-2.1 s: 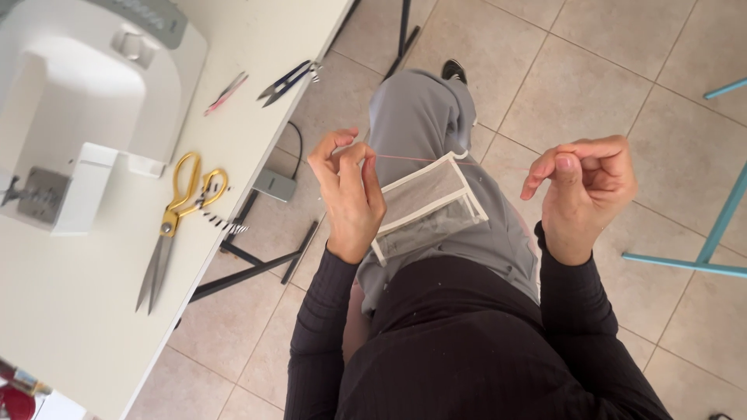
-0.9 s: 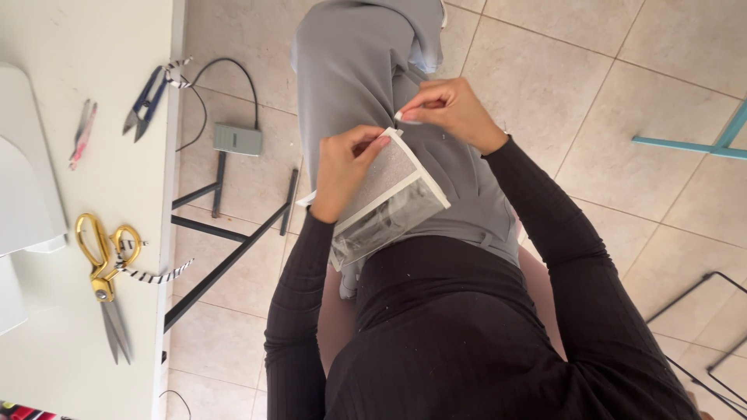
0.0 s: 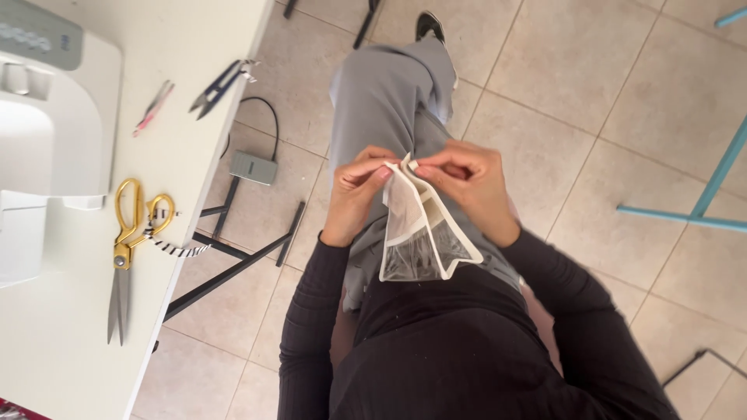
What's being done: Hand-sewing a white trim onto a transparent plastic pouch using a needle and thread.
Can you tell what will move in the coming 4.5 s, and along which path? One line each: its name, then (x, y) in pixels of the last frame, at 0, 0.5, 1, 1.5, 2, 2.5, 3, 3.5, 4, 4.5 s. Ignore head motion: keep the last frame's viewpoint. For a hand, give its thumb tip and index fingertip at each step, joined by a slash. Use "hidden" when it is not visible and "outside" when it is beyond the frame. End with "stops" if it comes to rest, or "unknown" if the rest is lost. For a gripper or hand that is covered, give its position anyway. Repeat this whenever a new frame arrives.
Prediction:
left hand: (392, 170)/(400, 163) (394, 174)/(392, 169) (408, 180)/(406, 172) (403, 177)/(403, 170) (406, 177)/(407, 169) (404, 178)/(405, 170) (408, 180)/(410, 173) (412, 180)/(412, 173) (414, 179)/(410, 160) (417, 180)/(413, 167)
right hand: (416, 173)/(417, 163) (400, 182)/(403, 171) (432, 161)/(430, 155) (431, 160)/(426, 152) (420, 164)/(416, 162) (432, 170)/(434, 161) (421, 170)/(421, 164) stops

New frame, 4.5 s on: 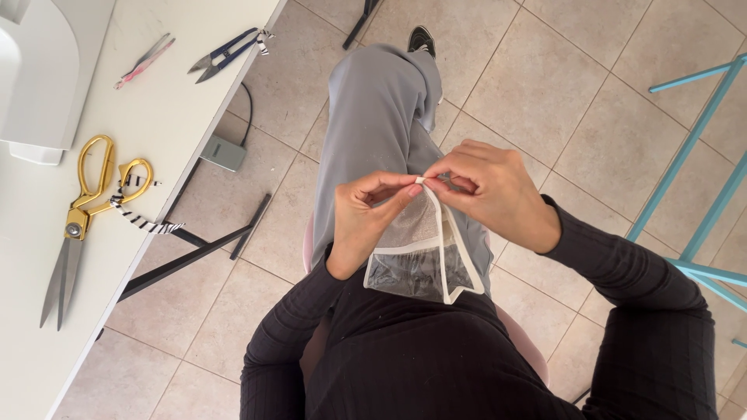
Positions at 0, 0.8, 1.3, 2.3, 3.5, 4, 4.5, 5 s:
transparent zip pouch with white trim: (421, 247) (427, 262) (421, 264) (431, 263) (432, 266) stops
sewing needle with pink thread: hidden hidden hidden (437, 200) (432, 206) (433, 209) (428, 215) (422, 229)
left hand: (420, 191)/(416, 178) (431, 216)/(431, 216) (425, 216)/(424, 217) (434, 215)/(434, 214) stops
right hand: (429, 180)/(429, 180) (457, 218)/(459, 191) (438, 188)/(428, 201) (447, 183)/(441, 198) (437, 199)/(439, 207) (447, 188)/(443, 204) (439, 197)/(442, 206) (445, 210)/(434, 211)

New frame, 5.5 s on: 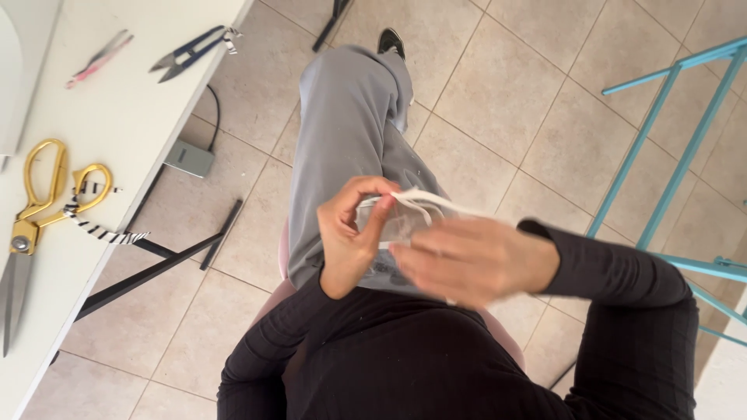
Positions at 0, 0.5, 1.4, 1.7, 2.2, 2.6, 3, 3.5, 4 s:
transparent zip pouch with white trim: (399, 237) (385, 198) (385, 188) (383, 189) (371, 182) (366, 186) (374, 186) (411, 200) (405, 216)
sewing needle with pink thread: (390, 249) (446, 287) (380, 170) (380, 170) (388, 215) (393, 221) hidden hidden hidden
left hand: (394, 194)/(398, 192) (353, 163)/(357, 164) (365, 163)/(362, 172) (367, 165)/(365, 173) (386, 179)/(392, 194) (394, 194)/(392, 201) (383, 187)/(383, 194) (373, 174)/(373, 162) (357, 157)/(358, 157)
right hand: (406, 252)/(406, 257) (468, 295)/(464, 292) (385, 175)/(388, 172) (389, 176)/(390, 176) (386, 206)/(389, 212) (389, 212)/(394, 218) (385, 225)/(395, 204) (406, 179)/(402, 137) (379, 170)/(380, 161)

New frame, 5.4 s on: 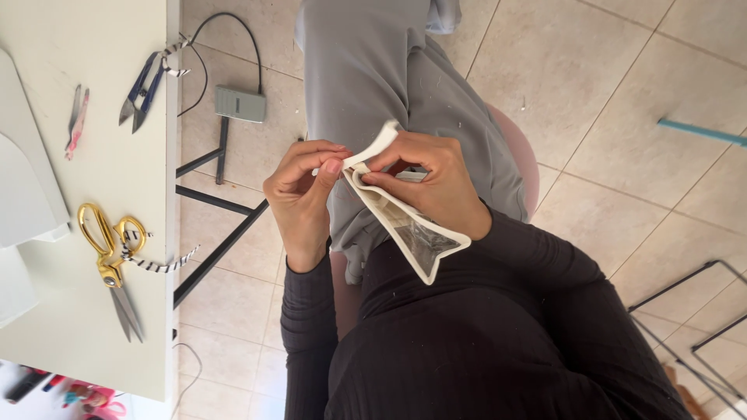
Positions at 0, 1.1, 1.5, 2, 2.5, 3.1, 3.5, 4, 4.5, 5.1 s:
transparent zip pouch with white trim: (411, 225) (425, 210) (428, 210) (435, 240) (440, 250) (443, 255) (434, 267) (435, 283) (438, 279) (418, 249)
sewing needle with pink thread: hidden hidden hidden (368, 177) (370, 181) (377, 186) (373, 200) (335, 97) (347, 121) (361, 149)
left hand: (340, 156)/(343, 155) (365, 157)/(365, 157) (347, 153)/(350, 137) (375, 221)/(352, 163) (371, 207)/(351, 175) (356, 202)/(364, 188) (363, 205)/(370, 208) (329, 82)/(331, 87) (335, 141)/(337, 134) (361, 226)/(350, 203)
right hand: (363, 175)/(369, 174) (370, 170)/(374, 164) (378, 166)/(382, 160) (390, 183)/(400, 197) (383, 195)/(389, 201) (391, 200)/(400, 200) (380, 217)/(391, 217) (381, 248)/(383, 242) (387, 239)/(397, 233) (379, 213)/(387, 210)

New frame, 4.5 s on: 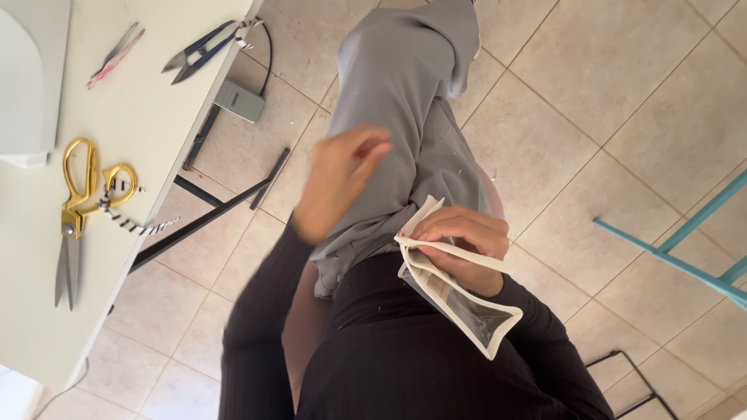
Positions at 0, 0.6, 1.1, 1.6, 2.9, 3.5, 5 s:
transparent zip pouch with white trim: (455, 294) (450, 261) (454, 245) (430, 224) (421, 220) (412, 243) (381, 243)
sewing needle with pink thread: (409, 132) (413, 160) hidden hidden hidden hidden (386, 200)
left hand: (386, 146)/(388, 140) (396, 228)/(389, 204) (407, 211)/(407, 196) (413, 205)/(417, 192) (407, 240)/(397, 213) (420, 245)/(447, 216) (361, 179)/(357, 179)
right hand: (417, 246)/(424, 244) (418, 221)/(424, 220) (418, 208)/(422, 208) (414, 214)/(423, 212) (443, 235)/(444, 227) (437, 211)/(430, 220) (389, 209)/(390, 198)

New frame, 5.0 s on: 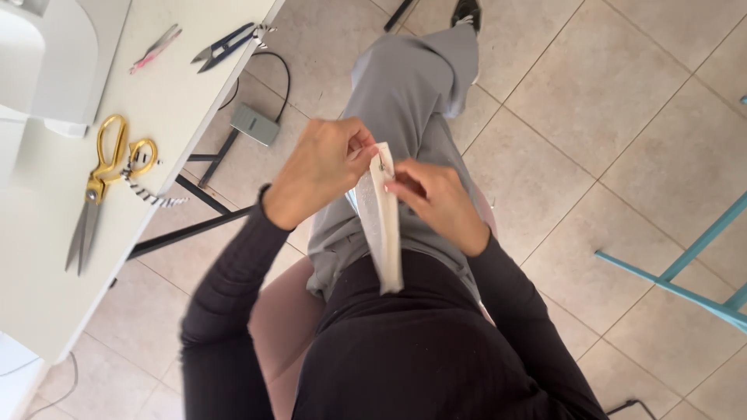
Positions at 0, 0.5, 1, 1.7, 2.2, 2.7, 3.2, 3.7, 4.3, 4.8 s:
transparent zip pouch with white trim: (381, 218) (366, 220) (372, 220) (366, 213) (365, 213) (360, 213) (357, 209) (355, 210) (356, 182) (355, 190)
sewing needle with pink thread: (388, 181) (475, 187) (408, 152) (372, 160) (368, 161) (396, 156) (385, 174) (377, 174) (384, 222) (388, 218)
left hand: (368, 154)/(365, 155) (361, 159)/(357, 163) (363, 159)/(359, 160) (351, 159)/(359, 155) (355, 164)/(353, 163) (356, 169)/(351, 169) (363, 166)/(360, 165) (365, 170)/(361, 167) (375, 208)/(376, 203) (355, 215)/(377, 217)
right hand: (390, 189)/(391, 179) (487, 193)/(488, 189) (417, 148)/(412, 147) (373, 163)/(373, 163) (370, 165)/(372, 164) (411, 159)/(402, 157) (390, 181)/(396, 180) (380, 178)/(384, 181) (381, 227)/(387, 217) (382, 235)/(393, 236)

